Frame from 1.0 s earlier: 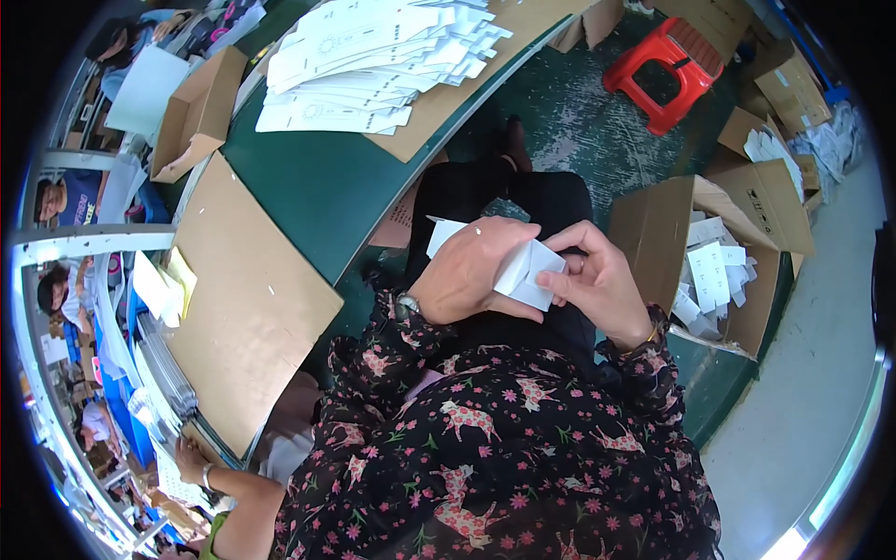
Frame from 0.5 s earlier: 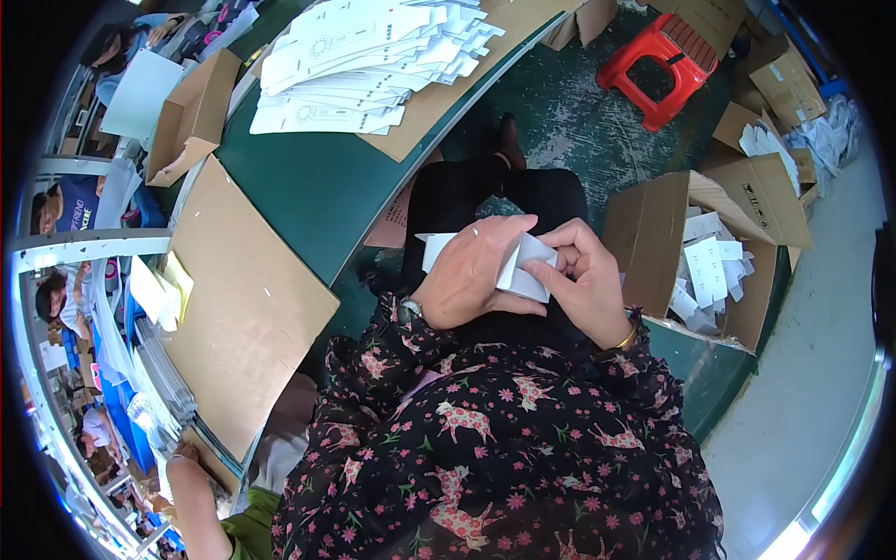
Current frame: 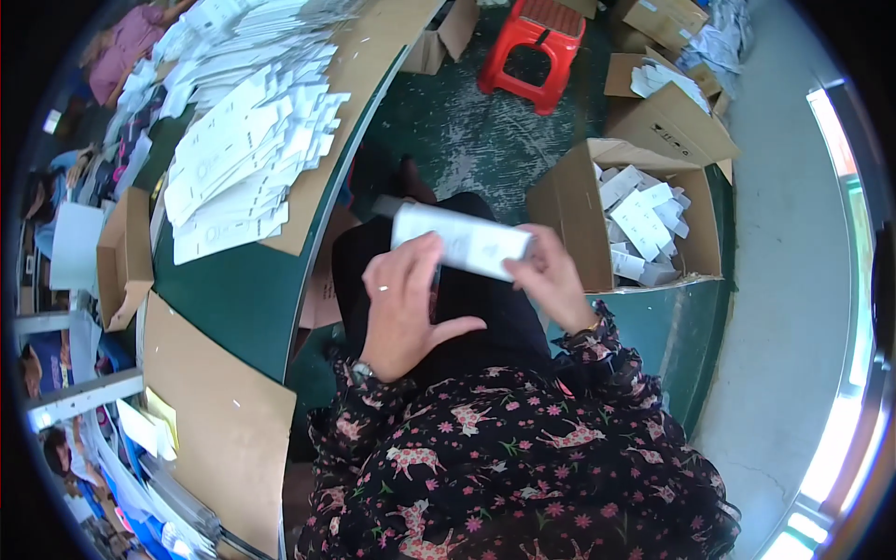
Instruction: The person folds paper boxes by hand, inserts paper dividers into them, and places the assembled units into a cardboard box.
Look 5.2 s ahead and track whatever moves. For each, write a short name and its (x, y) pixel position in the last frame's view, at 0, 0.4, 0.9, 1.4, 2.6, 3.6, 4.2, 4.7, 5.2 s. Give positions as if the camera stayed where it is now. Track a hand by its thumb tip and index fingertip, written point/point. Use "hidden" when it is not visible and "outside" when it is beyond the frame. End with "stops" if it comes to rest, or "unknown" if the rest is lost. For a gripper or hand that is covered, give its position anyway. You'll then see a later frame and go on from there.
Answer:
left hand: (466, 314)/(437, 243) (410, 307)/(385, 268) (317, 355)/(294, 338) (261, 325)/(246, 310) (137, 386)/(146, 387) (135, 452)/(146, 453) (155, 524)/(167, 534) (130, 511)/(140, 517) (148, 512)/(162, 515)
right hand: (510, 260)/(519, 235) (564, 236)/(555, 231) (435, 288)/(425, 277) (438, 265)/(431, 267) (449, 251)/(447, 258) (439, 243)/(431, 250) (430, 247)/(425, 254) (405, 258)/(403, 267) (388, 258)/(387, 266)

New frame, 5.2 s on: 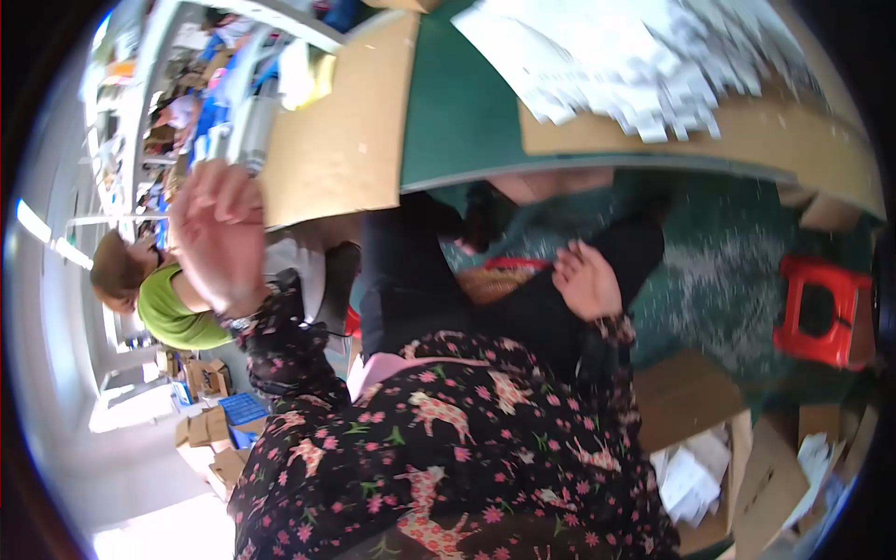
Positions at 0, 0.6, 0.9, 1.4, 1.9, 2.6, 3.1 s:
left hand: (180, 192)/(190, 201) (242, 192)/(253, 198) (269, 185)/(277, 191) (279, 188)/(289, 199) (295, 178)/(304, 184) (362, 161)/(358, 164) (392, 188)/(373, 146)
right hand: (583, 246)/(573, 247) (600, 244)/(592, 247) (603, 245)/(596, 248) (599, 244)/(592, 248) (593, 246)/(586, 249) (598, 172)/(605, 167) (547, 156)/(552, 112)

